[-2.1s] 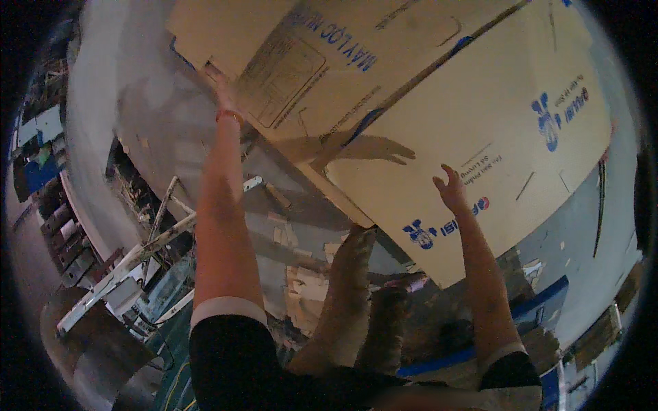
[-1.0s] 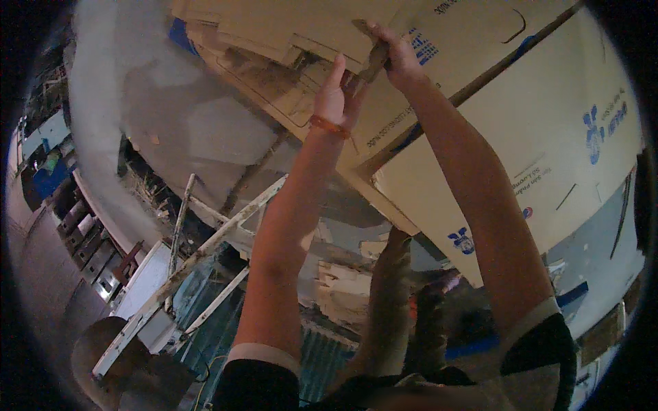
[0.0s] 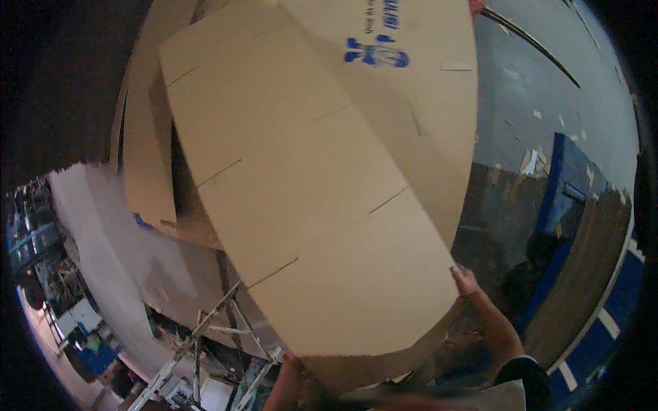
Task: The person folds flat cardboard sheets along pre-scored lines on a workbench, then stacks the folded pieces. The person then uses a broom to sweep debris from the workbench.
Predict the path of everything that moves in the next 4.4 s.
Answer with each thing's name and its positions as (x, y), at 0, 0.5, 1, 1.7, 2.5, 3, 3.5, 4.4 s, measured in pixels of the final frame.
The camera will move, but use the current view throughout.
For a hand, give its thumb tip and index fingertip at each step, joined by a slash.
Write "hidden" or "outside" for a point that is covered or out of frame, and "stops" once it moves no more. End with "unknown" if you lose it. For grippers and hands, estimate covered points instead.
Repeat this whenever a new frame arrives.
bundle of plain slotted cardboard sheets: (308, 195) (335, 132) (386, 114) (561, 333) (608, 303) stops
bundle of plain slotted cardboard sheets: (147, 128) (147, 128) (147, 128) (147, 128) (147, 128) (147, 128) (152, 213) (148, 188)
left hand: (299, 316)/(310, 311) (379, 302)/(398, 292) (354, 243)/(365, 245) (449, 299)/(457, 290) (372, 261)/(365, 262) (218, 238)/(219, 237) (184, 207)/(184, 217) (166, 218)/(175, 214)
right hand: (452, 267)/(451, 263) (431, 319)/(449, 274) (457, 300)/(495, 264) outside (466, 364)/(475, 346) (360, 203)/(354, 178) (280, 142)/(288, 120) (279, 148)/(289, 126)

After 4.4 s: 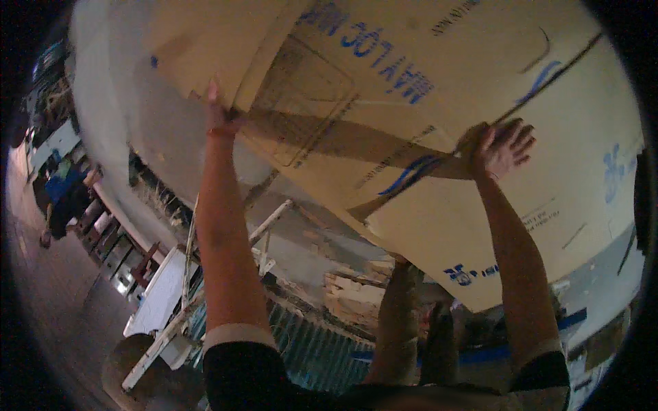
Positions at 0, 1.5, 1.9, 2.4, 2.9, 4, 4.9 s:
bundle of plain slotted cardboard sheets: (221, 39) (248, 69) (300, 97) (458, 156) (506, 268) (611, 246) outside
left hand: (216, 82)/(234, 74) (226, 69)/(234, 67) (297, 94)/(312, 101) (394, 250)/(400, 241) (338, 264)/(344, 250) (443, 311)/(452, 295) (488, 371)/(486, 355)
right hand: (489, 125)/(522, 120) (493, 121)/(527, 115) (488, 114)/(522, 109) (523, 249)/(515, 231) (489, 344)/(494, 329) (478, 371)/(515, 366) outside

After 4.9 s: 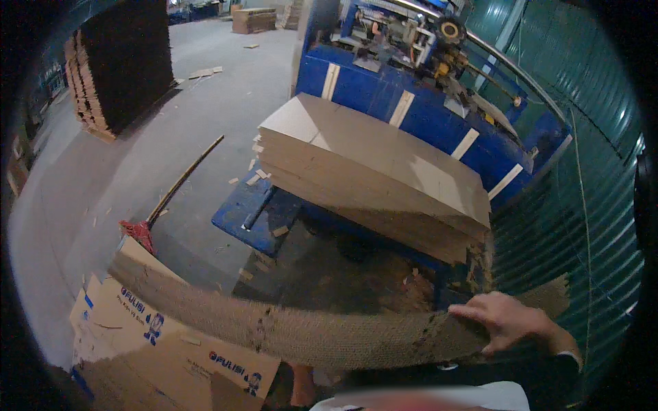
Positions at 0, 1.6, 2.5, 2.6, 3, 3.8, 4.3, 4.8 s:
bundle of plain slotted cardboard sheets: (298, 331) (302, 116) stops
red broom with bamboo handle: (177, 185) (177, 185) (177, 185) (177, 185) (177, 185) (192, 179) (173, 247) (128, 348)
left hand: (274, 334)/(285, 327) (101, 53)/(146, 60) (80, 142)/(88, 143) (105, 171)/(109, 177) (176, 226)/(170, 239) (156, 220)/(153, 225) (129, 237)/(139, 235) (158, 252)/(182, 260)
right hand: (481, 353)/(453, 307) (254, 193)/(249, 188) (188, 191)/(190, 190) (173, 189)/(175, 190) (175, 201)/(175, 201) (174, 207)/(175, 208) (179, 230)/(185, 232) (186, 313)/(192, 320)

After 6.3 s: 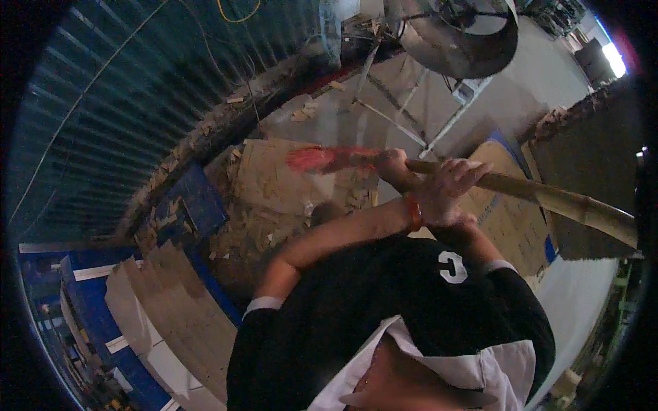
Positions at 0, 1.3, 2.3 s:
red broom with bamboo handle: (458, 175) (356, 26) outside
left hand: (468, 210)/(483, 169) (355, 61)/(358, 58) (346, 8)/(340, 10)
right hand: (380, 171)/(384, 162) outside outside

